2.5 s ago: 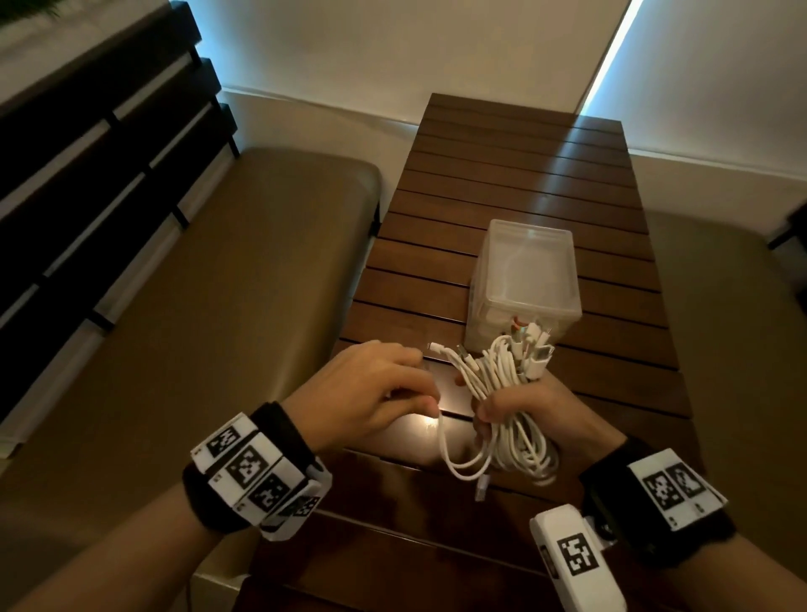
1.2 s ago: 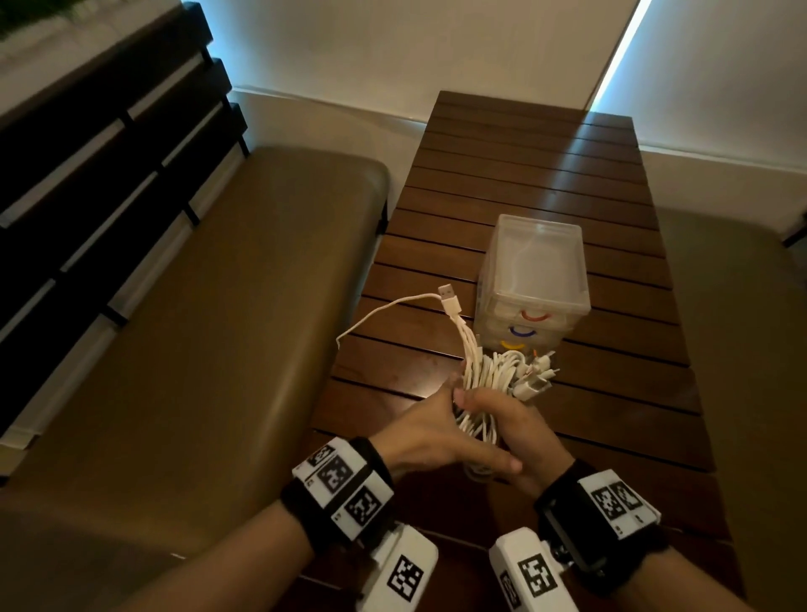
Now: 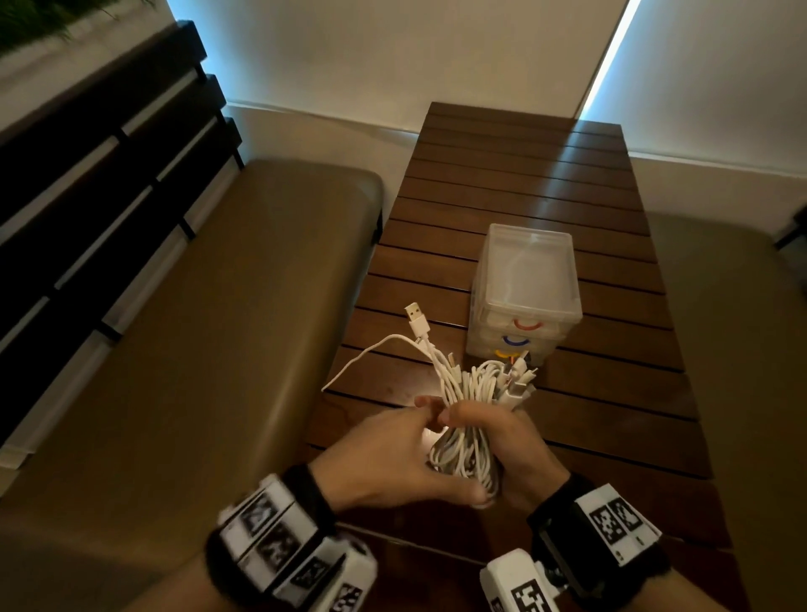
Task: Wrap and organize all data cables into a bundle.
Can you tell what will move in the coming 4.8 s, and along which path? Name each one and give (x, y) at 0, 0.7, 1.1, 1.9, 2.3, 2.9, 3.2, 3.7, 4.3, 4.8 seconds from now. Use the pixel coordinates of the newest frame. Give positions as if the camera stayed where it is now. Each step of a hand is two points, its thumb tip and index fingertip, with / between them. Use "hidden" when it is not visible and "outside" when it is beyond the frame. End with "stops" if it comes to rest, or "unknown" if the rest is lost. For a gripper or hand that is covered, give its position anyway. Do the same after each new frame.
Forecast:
bundle of white data cables: (472, 416) (499, 418) (514, 409) (499, 399) (488, 386) (455, 389) (490, 373) (465, 408) (480, 417) (542, 388)
left hand: (488, 494)/(469, 428) (444, 404)/(449, 387) (490, 401)/(497, 352) (419, 353)/(419, 363) (426, 349)/(447, 343) (430, 389)/(365, 299) (381, 425)/(383, 452) (430, 402)/(433, 389) (457, 417)/(409, 397) (389, 358)/(395, 382)
right hand: (444, 419)/(432, 403) (468, 406)/(461, 405) (481, 389)/(460, 362) (465, 400)/(446, 376) (459, 384)/(450, 345) (418, 392)/(411, 372) (470, 367)/(441, 319) (432, 403)/(426, 399) (446, 435)/(444, 432) (511, 394)/(503, 369)

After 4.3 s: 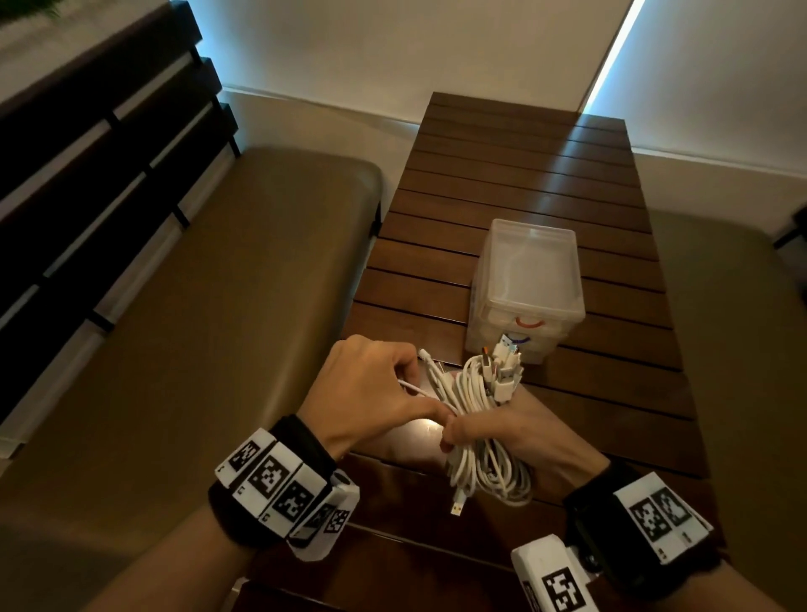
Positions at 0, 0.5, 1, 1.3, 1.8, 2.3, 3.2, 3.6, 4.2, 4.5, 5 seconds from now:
bundle of white data cables: (483, 419) (547, 389) (499, 406) (496, 408) (499, 419) (552, 404) (507, 416) (522, 429) (522, 434) (525, 426) (510, 399)
left hand: (460, 418)/(410, 397) (390, 356)/(396, 380) (469, 398)/(489, 382) (461, 391)/(485, 362) (475, 343)/(458, 317) (450, 421)/(458, 433) (482, 380)/(492, 359) (497, 365)/(517, 359) (503, 399)/(517, 362) (507, 409)/(523, 361) (567, 403)/(536, 384)
right hand: (449, 437)/(446, 433) (515, 396)/(506, 369) (470, 413)/(465, 388) (467, 415)/(458, 387) (463, 431)/(461, 415) (517, 406)/(536, 406) (482, 416)/(477, 396) (490, 428)/(487, 400) (496, 423)/(494, 399) (487, 420)/(489, 387) (485, 399)/(491, 382)

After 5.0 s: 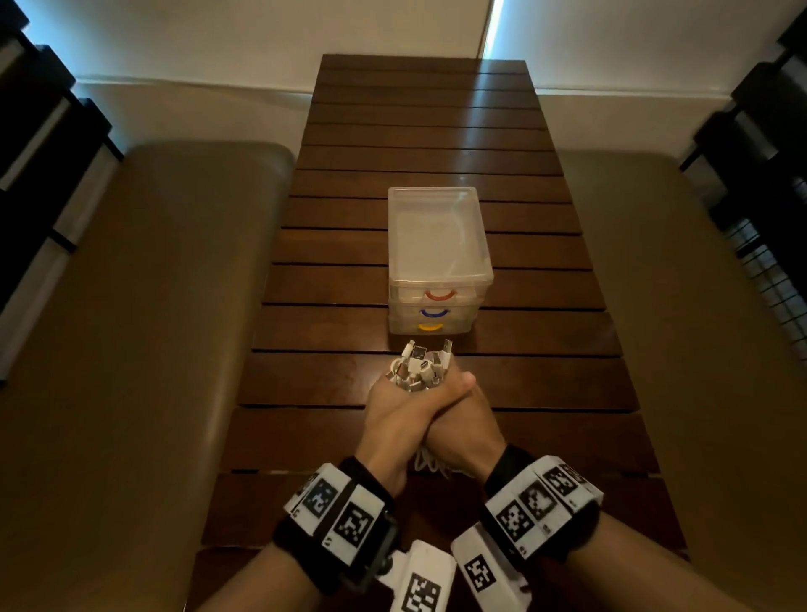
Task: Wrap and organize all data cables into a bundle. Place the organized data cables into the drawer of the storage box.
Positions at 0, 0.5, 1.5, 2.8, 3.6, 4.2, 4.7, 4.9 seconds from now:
bundle of white data cables: (421, 385) (434, 375) (417, 373) (435, 329) (484, 290) (481, 289) (474, 292) (471, 294)
clear drawer with yellow handle: (431, 326) (431, 326) (431, 326) hidden (430, 325) (431, 327) (432, 367) (433, 374)
left hand: (475, 380)/(448, 363) (471, 367)/(457, 356) (443, 366)/(438, 353) (468, 321)/(450, 310) (434, 326)/(437, 336) (430, 331)/(437, 336) (434, 412)/(438, 417) (436, 423)/(438, 430)
right hand: (396, 391)/(403, 370) (416, 414)/(465, 314) (405, 411)/(413, 369) (429, 377)/(422, 341) (478, 334)/(472, 309) (473, 335)/(467, 306) (466, 335)/(461, 306) (470, 341)/(465, 313)

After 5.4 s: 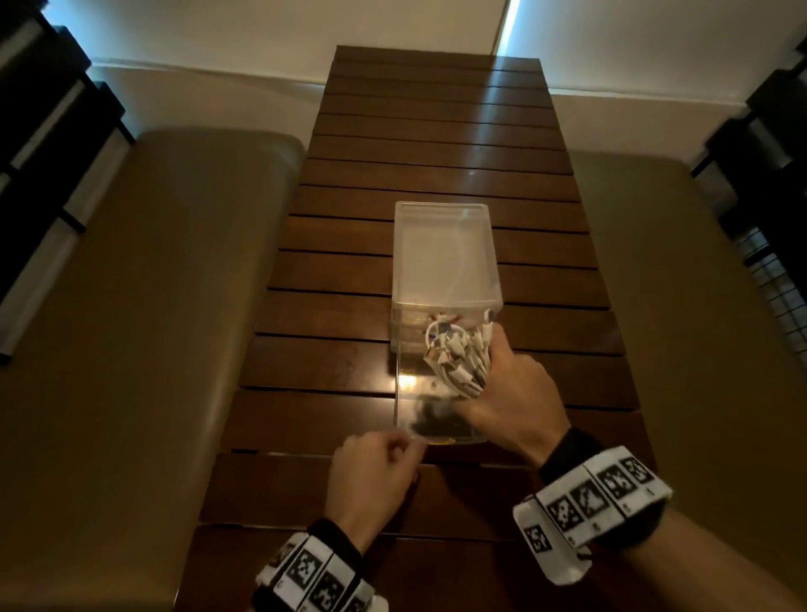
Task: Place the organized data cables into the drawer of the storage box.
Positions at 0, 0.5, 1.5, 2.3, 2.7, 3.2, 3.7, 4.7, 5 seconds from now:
bundle of white data cables: (463, 357) (421, 371) (423, 369) (425, 374) (423, 378) (430, 397) (431, 399) (431, 392) (428, 391)
left hand: (429, 436)/(423, 457) (414, 433)/(419, 436) (417, 393)/(422, 379) (450, 394)/(446, 360) (442, 402)/(434, 358) (433, 411)/(429, 367) (411, 412)/(424, 374) (425, 400)/(433, 296) (409, 378)/(428, 299)
right hand: (437, 395)/(465, 340) (422, 403)/(446, 365) (419, 394)/(449, 349) (413, 412)/(422, 347) (411, 408)/(414, 355) (424, 421)/(427, 356) (416, 408)/(427, 358) (420, 422)/(436, 370) (417, 417)/(438, 366)

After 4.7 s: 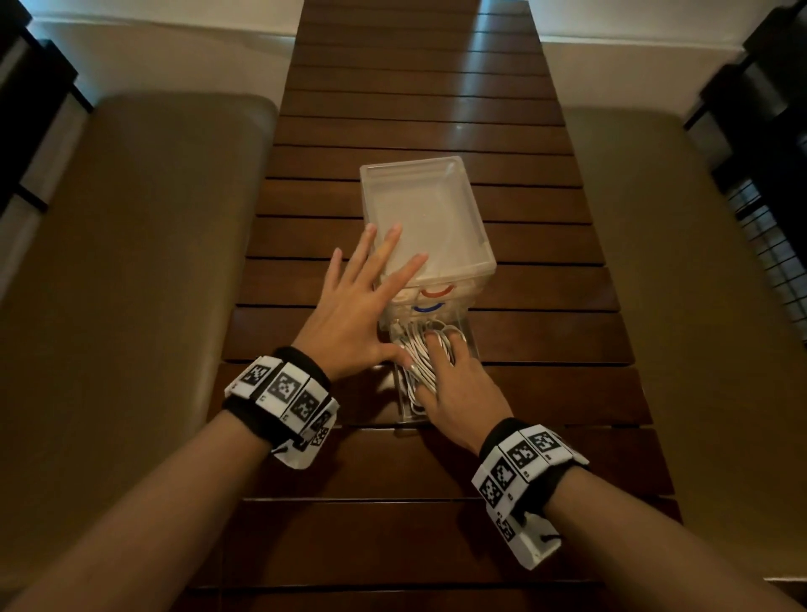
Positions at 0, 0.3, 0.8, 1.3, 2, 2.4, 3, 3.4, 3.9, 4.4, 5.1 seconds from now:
bundle of white data cables: (424, 356) (420, 355) (424, 338) (424, 331) (425, 328) (424, 329) (426, 329) (426, 330) (421, 330) (425, 342) (420, 334)
translucent plastic storage box: (426, 236) (429, 236) (429, 228) (427, 226) (421, 225) (423, 222) (424, 224) (424, 224) (420, 223) (424, 226) (417, 220)
left hand: (417, 363)/(422, 253) (400, 342)/(417, 256) (397, 289)/(418, 241) (395, 295)/(415, 241) (392, 293)/(410, 236) (394, 295)/(412, 238) (395, 291)/(412, 235) (397, 293)/(413, 239) (401, 296)/(409, 236) (412, 312)/(411, 245) (419, 302)/(410, 239)
right hand: (414, 386)/(428, 333) (410, 382)/(430, 329) (411, 360)/(432, 316) (418, 350)/(450, 315) (417, 346)/(421, 325) (429, 354)/(430, 339) (412, 350)/(429, 321) (412, 350)/(432, 330) (410, 347)/(430, 306) (448, 380)/(427, 335) (416, 366)/(426, 333)

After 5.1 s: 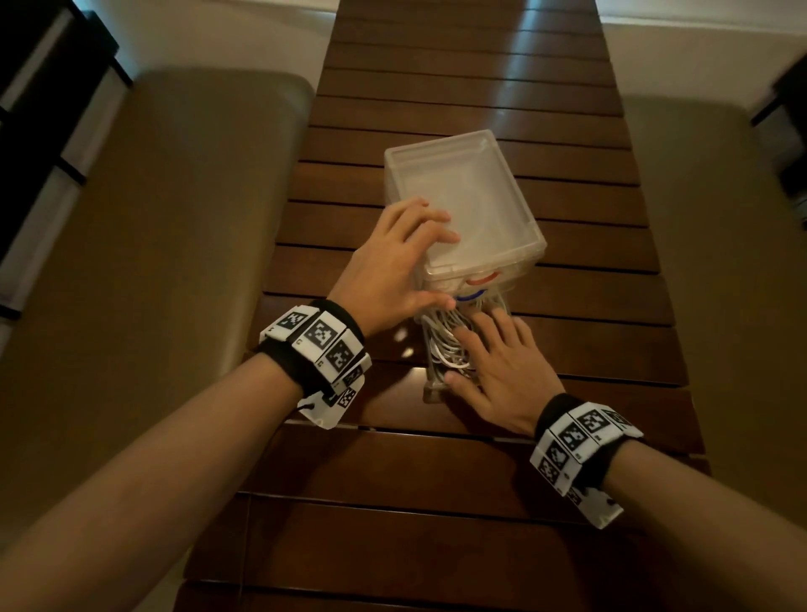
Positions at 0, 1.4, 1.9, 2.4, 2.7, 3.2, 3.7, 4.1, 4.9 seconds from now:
bundle of white data cables: (454, 338) (449, 349) (453, 353) (441, 355) (437, 355) (436, 340) (437, 334) (433, 336) (427, 334)
clear drawer with yellow handle: (464, 352) (464, 352) (449, 361) (444, 364) (441, 363) (442, 350) (439, 348) (431, 348) (432, 342)
translucent plastic storage box: (463, 216) (442, 236) (442, 236) (442, 236) (442, 236) (449, 229) (455, 226) stops
left hand: (459, 306)/(453, 236) (412, 321)/(379, 247) (454, 327)/(432, 337) (440, 347)/(411, 330) (436, 350)/(406, 340) (430, 361)/(422, 341) (423, 356)/(425, 333) (409, 352)/(423, 323) (441, 313)/(471, 191)
right hand: (447, 372)/(460, 336) (506, 405)/(487, 374) (479, 376)/(479, 369) (462, 353)/(461, 339) (440, 396)/(460, 335) (428, 379)/(447, 340) (457, 375)/(433, 337) (445, 386)/(435, 336) (462, 367)/(443, 330)

